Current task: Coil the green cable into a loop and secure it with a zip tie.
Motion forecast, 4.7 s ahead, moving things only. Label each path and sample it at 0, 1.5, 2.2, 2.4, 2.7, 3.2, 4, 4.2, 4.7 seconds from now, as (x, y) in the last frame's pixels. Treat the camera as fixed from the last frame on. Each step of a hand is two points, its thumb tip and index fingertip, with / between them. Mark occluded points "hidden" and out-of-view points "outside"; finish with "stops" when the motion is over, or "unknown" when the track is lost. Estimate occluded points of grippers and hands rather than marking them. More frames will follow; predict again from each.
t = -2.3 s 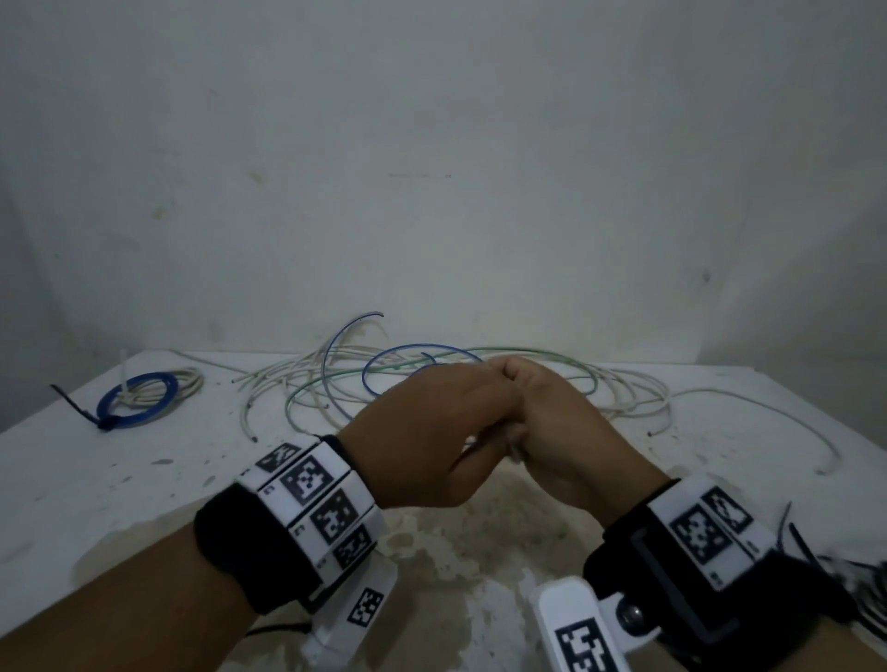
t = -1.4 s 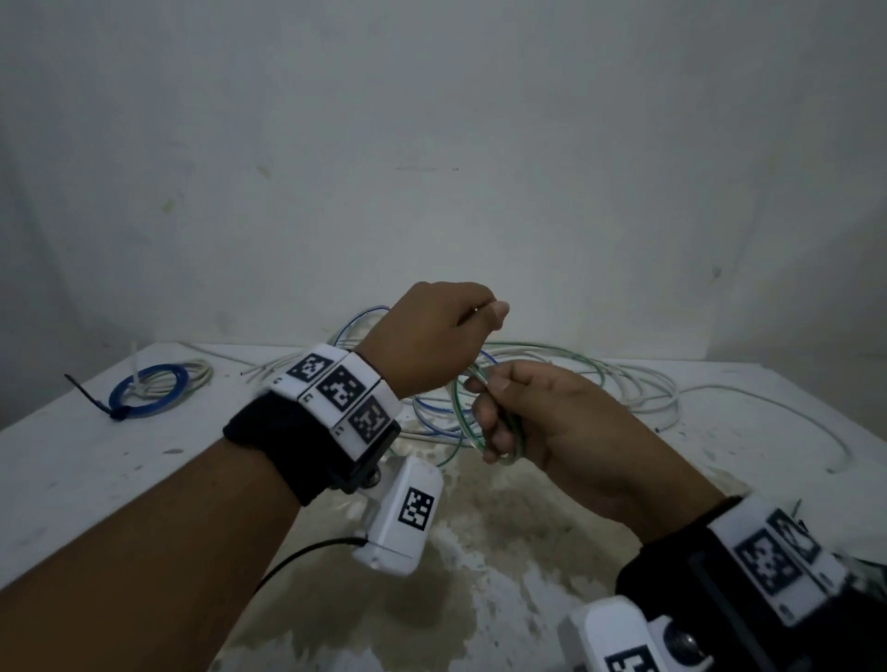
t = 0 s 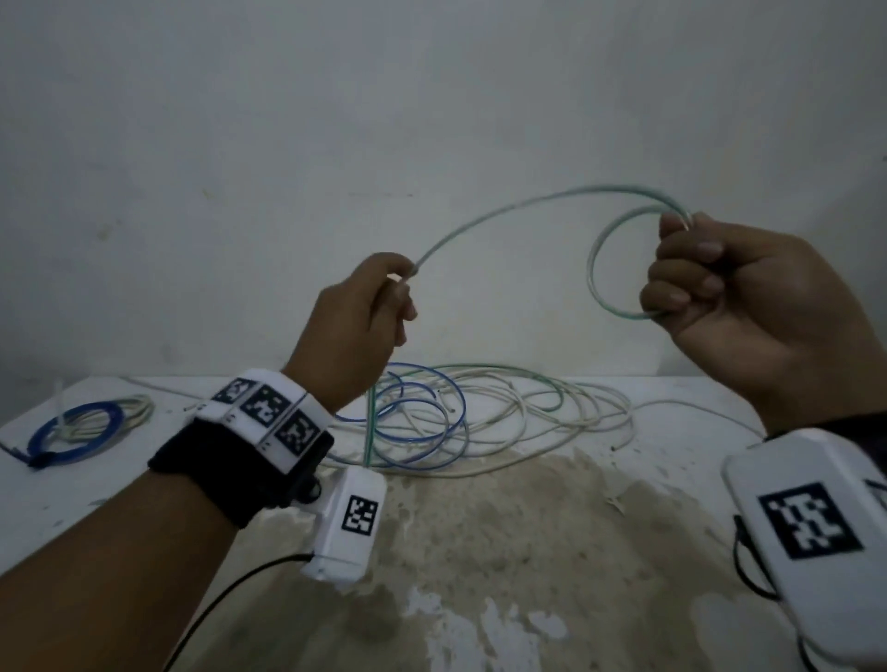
green cable: (610, 236) (452, 411) (423, 408) (420, 411) (430, 437) (453, 379) (357, 355) (343, 367) (382, 420)
left hand: (397, 288)/(416, 279) (416, 398)/(432, 405) (449, 381)/(448, 383) (441, 371)/(434, 381) (433, 366)/(402, 388) (429, 302)/(436, 354) (314, 314)/(323, 327) (293, 322)/(299, 337) (346, 382)/(360, 398)
right hand: (686, 221)/(681, 221) (504, 369)/(501, 366) (431, 405)/(406, 408) (432, 408)/(405, 405) (439, 408)/(427, 437) (450, 311)/(446, 324) (392, 472)/(396, 486) (423, 487)/(434, 496) (466, 365)/(487, 332)

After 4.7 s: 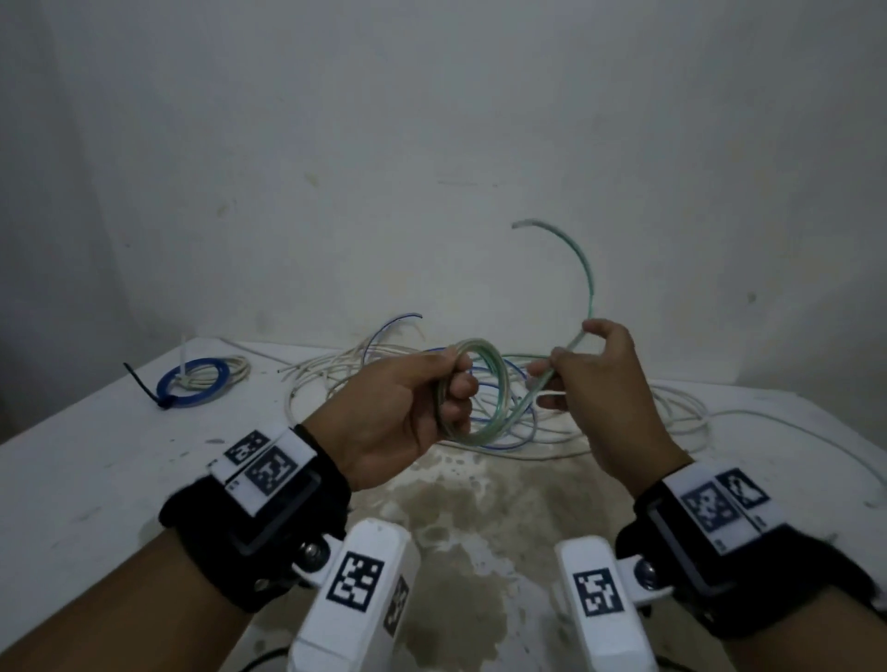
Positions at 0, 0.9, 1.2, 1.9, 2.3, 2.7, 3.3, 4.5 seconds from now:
green cable: (478, 391) (471, 374) (469, 366) (467, 373) (475, 394) (507, 389) (490, 412) (619, 479)
left hand: (455, 351)/(469, 365) (496, 401)/(485, 421) (479, 367)/(476, 399) (431, 335)/(439, 355) (441, 345)/(450, 373) (472, 347)/(508, 367) (476, 347)/(492, 384) (592, 420)/(600, 442)
right hand: (556, 348)/(578, 319) (514, 337)/(523, 366) (498, 375)/(480, 384) (478, 428)/(474, 444) (508, 411)/(493, 416) (520, 407)/(504, 413) (528, 387)/(546, 350) (646, 475)/(638, 484)

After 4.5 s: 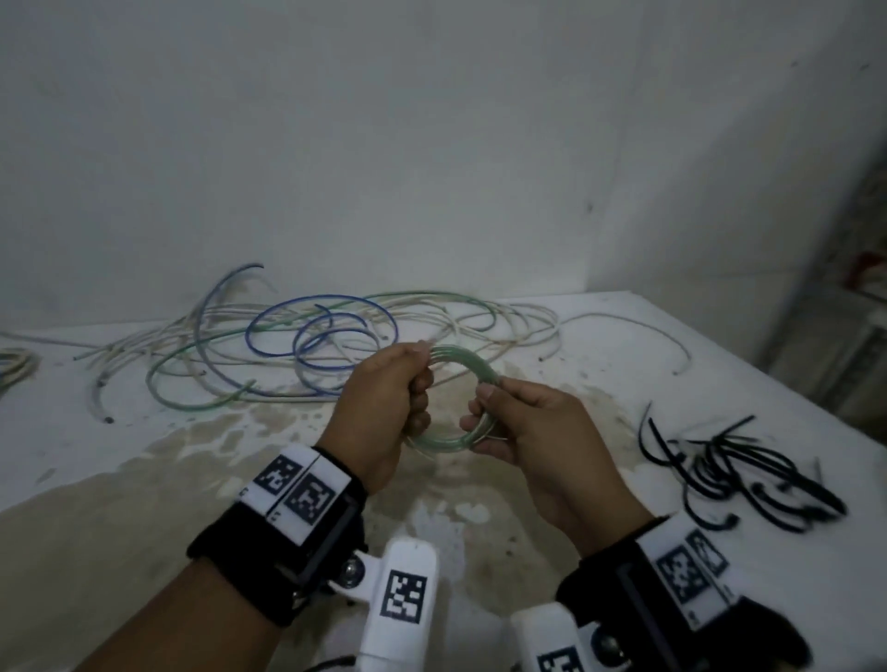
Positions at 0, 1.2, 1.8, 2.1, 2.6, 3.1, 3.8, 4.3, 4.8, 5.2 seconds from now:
green cable: (452, 398) (457, 436) (439, 431) (426, 420) (417, 416) (396, 428) (400, 445) (401, 445) (402, 445) (411, 443)
black zip tie: hidden (626, 408) (595, 369) (501, 364) (399, 387) (358, 366) (409, 384) (409, 383) (408, 388) (415, 384)
left hand: (423, 344)/(428, 364) (418, 390)/(425, 402) (403, 392)/(409, 395) (389, 384)/(400, 387) (381, 376)/(387, 375) (362, 379)/(374, 398) (391, 379)/(408, 381) stops
right hand: (478, 388)/(469, 398) (638, 425)/(647, 433) (627, 361)/(624, 377) (548, 380)/(540, 401) (424, 400)/(411, 413) (373, 378)/(368, 393) (420, 363)/(408, 349) (420, 363)/(407, 348) (412, 372)/(402, 357) (417, 363)/(412, 366)

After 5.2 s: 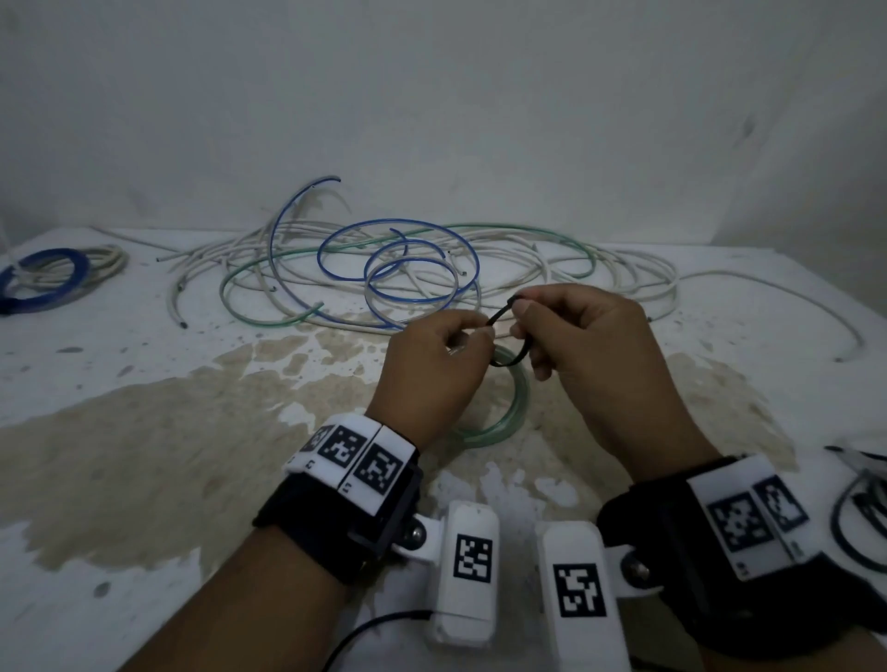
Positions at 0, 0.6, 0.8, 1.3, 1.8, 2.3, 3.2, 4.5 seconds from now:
green cable: (492, 398) (497, 398) (491, 394) (493, 393) (497, 392) (500, 388) (506, 397) (410, 381)
black zip tie: (509, 330) (512, 319) (510, 320) (513, 317) (498, 318) (500, 317) (505, 333) (404, 296)
left hand: (484, 324)/(497, 324) (492, 327)/(506, 343) (491, 326)/(508, 345) (497, 330)/(513, 349) (492, 323)/(501, 316) (495, 325)/(499, 319) (490, 327)/(505, 320) (399, 308)/(409, 302)
right hand: (516, 303)/(511, 306) (515, 306)/(512, 328) (499, 316)/(501, 338) (501, 322)/(506, 347) (505, 318)/(496, 306) (509, 311)/(489, 304) (519, 319)/(501, 314) (406, 300)/(389, 305)

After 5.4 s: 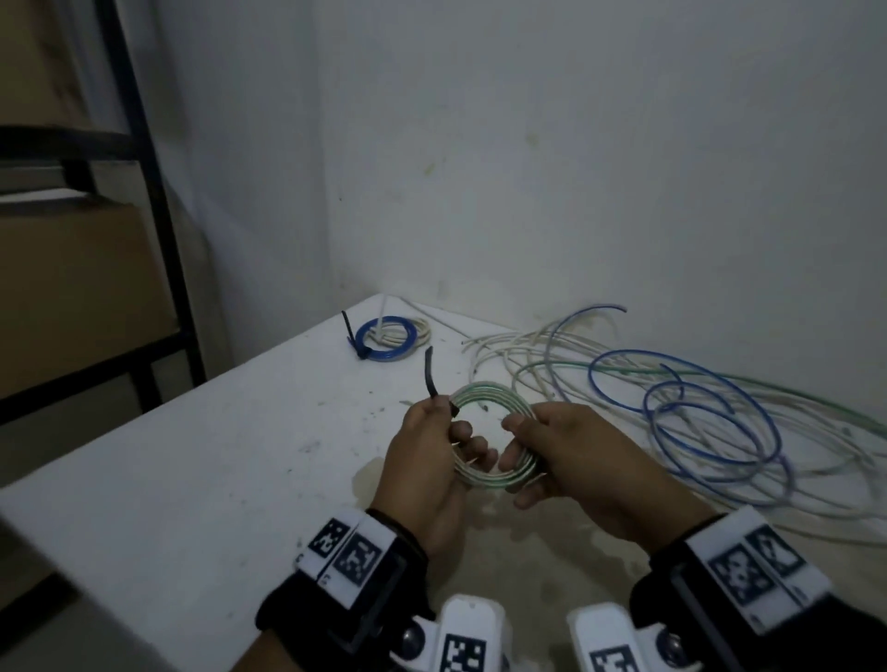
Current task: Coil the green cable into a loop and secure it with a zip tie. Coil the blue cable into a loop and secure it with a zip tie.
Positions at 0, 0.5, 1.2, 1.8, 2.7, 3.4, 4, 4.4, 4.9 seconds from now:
green cable: (492, 435) (477, 424) (344, 310) (365, 356) (367, 354) (383, 358) stops
black zip tie: (432, 384) (408, 390) (292, 302) (338, 329) (320, 348) (327, 351) (334, 355) stops
pale blue cable: (638, 443) (638, 443) (638, 443) (638, 443) (638, 443) (638, 443) (638, 443) (664, 445) (838, 417)
left hand: (443, 395)/(461, 399) (426, 407)/(435, 383) (316, 321)/(315, 314) (345, 353)/(342, 357) (349, 371)/(341, 370) (442, 313)/(422, 301) (678, 436)/(673, 470) (672, 442)/(664, 462) (823, 355)/(830, 364)
right hand: (508, 413)/(504, 444) (484, 392)/(487, 419) (511, 364)/(483, 398) (531, 379)/(497, 406) (533, 381)/(497, 408) (679, 447)/(664, 465) (846, 564)/(841, 568) (845, 563)/(838, 569) outside

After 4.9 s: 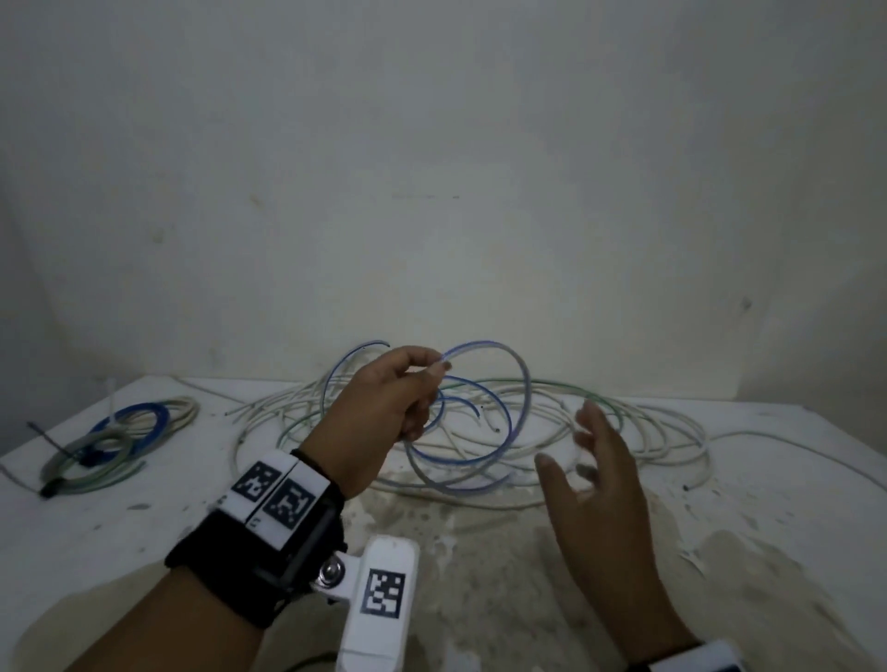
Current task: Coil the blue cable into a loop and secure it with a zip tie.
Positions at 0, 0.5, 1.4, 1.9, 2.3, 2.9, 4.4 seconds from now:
pale blue cable: (457, 416) (511, 295) (348, 411) (329, 463) (341, 468) (338, 424) (284, 440)
left hand: (439, 367)/(444, 374) (360, 382)/(365, 419) (247, 310)/(291, 330) (230, 337)/(269, 334) (274, 339)/(312, 347) (346, 411)/(351, 448) (234, 405)/(258, 445)
right hand: (538, 452)/(579, 402) (588, 260)/(590, 288) (379, 438)/(357, 410) (407, 478)/(334, 489) (386, 494)/(331, 513) (342, 448)/(348, 471) (307, 408)/(304, 345)

